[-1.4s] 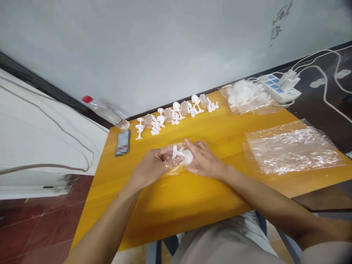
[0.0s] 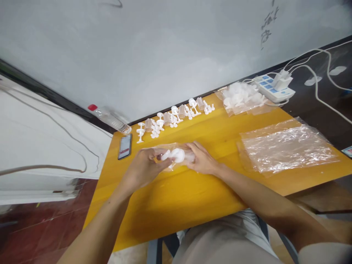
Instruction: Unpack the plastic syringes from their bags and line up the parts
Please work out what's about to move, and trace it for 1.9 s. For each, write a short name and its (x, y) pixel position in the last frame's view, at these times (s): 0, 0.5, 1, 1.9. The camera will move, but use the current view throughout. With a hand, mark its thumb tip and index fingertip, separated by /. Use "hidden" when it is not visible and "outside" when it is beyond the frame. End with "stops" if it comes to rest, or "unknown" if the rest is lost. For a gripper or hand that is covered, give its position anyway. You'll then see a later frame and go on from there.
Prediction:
clear plastic bag: (175, 156) (169, 152) (182, 173) (186, 185)
clear syringe barrel: (187, 155) (148, 151) (103, 147) (179, 142)
white syringe plunger: (172, 155) (126, 156) (73, 157) (167, 146)
white syringe nozzle: hidden hidden (130, 139) (189, 138)
right hand: (188, 163)/(183, 147) (184, 162)/(186, 138) (200, 174)/(187, 155) (186, 130)/(196, 139)

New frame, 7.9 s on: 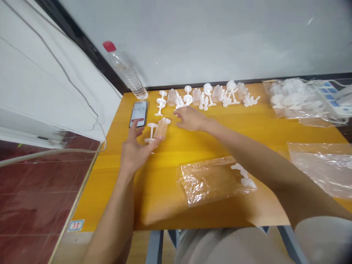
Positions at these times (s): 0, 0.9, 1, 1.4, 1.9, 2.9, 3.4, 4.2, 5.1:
clear plastic bag: (217, 180) (218, 171) (219, 163) (225, 160) (235, 153) (243, 147) (258, 150) (274, 155) (321, 168)
bunch of small white nozzles: (244, 176) (251, 172) (253, 167) (255, 157) (264, 151) (214, 153) stops
right hand: (180, 124)/(175, 118) (247, 164)/(244, 164) (251, 160)/(248, 158) (253, 152)/(251, 150) (271, 143)/(267, 144) (278, 144)/(280, 142) (293, 146)/(294, 143) (330, 150)/(331, 151) (300, 168)/(314, 155)

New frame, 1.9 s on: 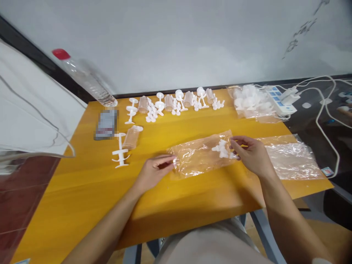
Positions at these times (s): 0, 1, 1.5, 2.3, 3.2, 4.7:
clear plastic bag: (202, 154) (207, 147) (212, 149) (228, 152) (273, 158) (271, 157)
bunch of small white nozzles: (223, 149) (181, 156) (185, 157) (187, 155) (186, 155) (177, 156)
left hand: (175, 163)/(176, 158) (176, 163)/(175, 155) (187, 163)/(182, 145) (192, 157)/(190, 147) (191, 155)/(191, 149) (145, 139)/(142, 139)
right hand: (230, 141)/(230, 142) (232, 141)/(236, 139) (236, 142)/(239, 140) (263, 143)/(267, 144) (259, 160)/(268, 147) (147, 138)/(140, 133)

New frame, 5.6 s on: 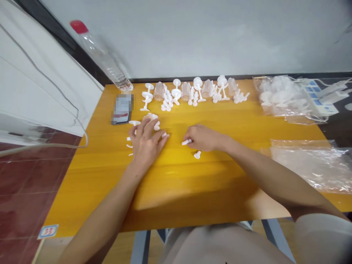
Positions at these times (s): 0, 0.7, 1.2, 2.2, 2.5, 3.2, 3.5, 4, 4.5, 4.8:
bunch of small white nozzles: (191, 147) (164, 134) (162, 132) (157, 128) stops
clear plastic bag: (283, 97) (283, 97) (283, 97) (283, 97) (283, 97) (277, 92) (278, 96) (276, 97) (276, 97) (290, 103)
left hand: (166, 135)/(164, 135) (164, 137)/(162, 136) (166, 142)/(165, 139) (157, 139)/(157, 137) (158, 136)/(157, 135) (207, 159)/(204, 159) (219, 165)/(217, 164) (230, 167)/(228, 166) (247, 166)/(243, 164) (252, 122)/(250, 124)
right hand: (192, 143)/(192, 148) (171, 137)/(167, 138) unknown

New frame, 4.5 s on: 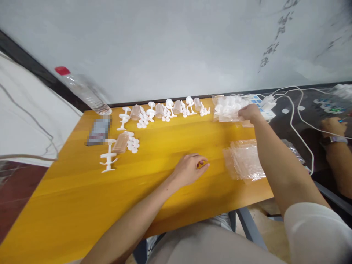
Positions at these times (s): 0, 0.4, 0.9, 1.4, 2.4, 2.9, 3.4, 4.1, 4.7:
clear plastic bag: (231, 109) (227, 112) (172, 174) (174, 163) (176, 162) (216, 128) (238, 150) (239, 145) (239, 145)
clear syringe barrel: hidden hidden (182, 165) (184, 160) (165, 162) (139, 153) (176, 151) (176, 151) (173, 154)
white syringe plunger: hidden hidden (167, 167) (169, 161) (133, 173) (103, 176) (148, 163) (158, 154) (152, 156)
white syringe nozzle: hidden hidden hidden hidden (179, 156) (157, 143) (192, 145) (188, 147) (185, 149)
left hand: (208, 165)/(207, 164) (192, 127)/(203, 130) (166, 162)/(169, 155) (148, 177)/(147, 174) (102, 185)/(104, 182) (69, 200)/(67, 196) (126, 174)/(124, 173) (169, 161)/(166, 148) (166, 161)/(162, 153)
right hand: (238, 114)/(238, 113) (235, 105)/(236, 106) (180, 188)/(177, 160) (182, 168)/(179, 151) (185, 164)/(182, 151) (233, 134)/(233, 121) (235, 158)/(235, 135) (181, 137)/(186, 153) (184, 140)/(185, 150)

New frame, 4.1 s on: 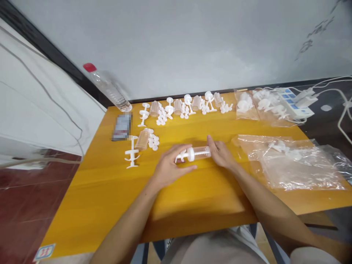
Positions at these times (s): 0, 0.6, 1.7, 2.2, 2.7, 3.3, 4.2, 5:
clear syringe barrel: (200, 153) (197, 156) (191, 148) (198, 142) (195, 149) (183, 155) (174, 134) (171, 135)
white syringe plunger: (184, 155) (177, 158) (175, 152) (163, 137) stops
white syringe nozzle: (213, 148) (210, 151) (209, 143) (210, 141) (208, 146) (210, 141) (179, 128) (176, 128)
left hand: (194, 163)/(190, 148) (190, 163)/(185, 153) (178, 147)/(176, 154) (164, 141)/(160, 134) (171, 141)/(161, 134) (176, 147)/(178, 157) (182, 139)/(166, 129) (175, 147)/(161, 128)
right hand: (206, 137)/(209, 155) (209, 141)/(208, 151) (202, 144)/(204, 145) (211, 136)/(210, 140) (206, 140)/(206, 145) (205, 143)/(206, 140) (180, 131)/(177, 124) (178, 136)/(175, 125)

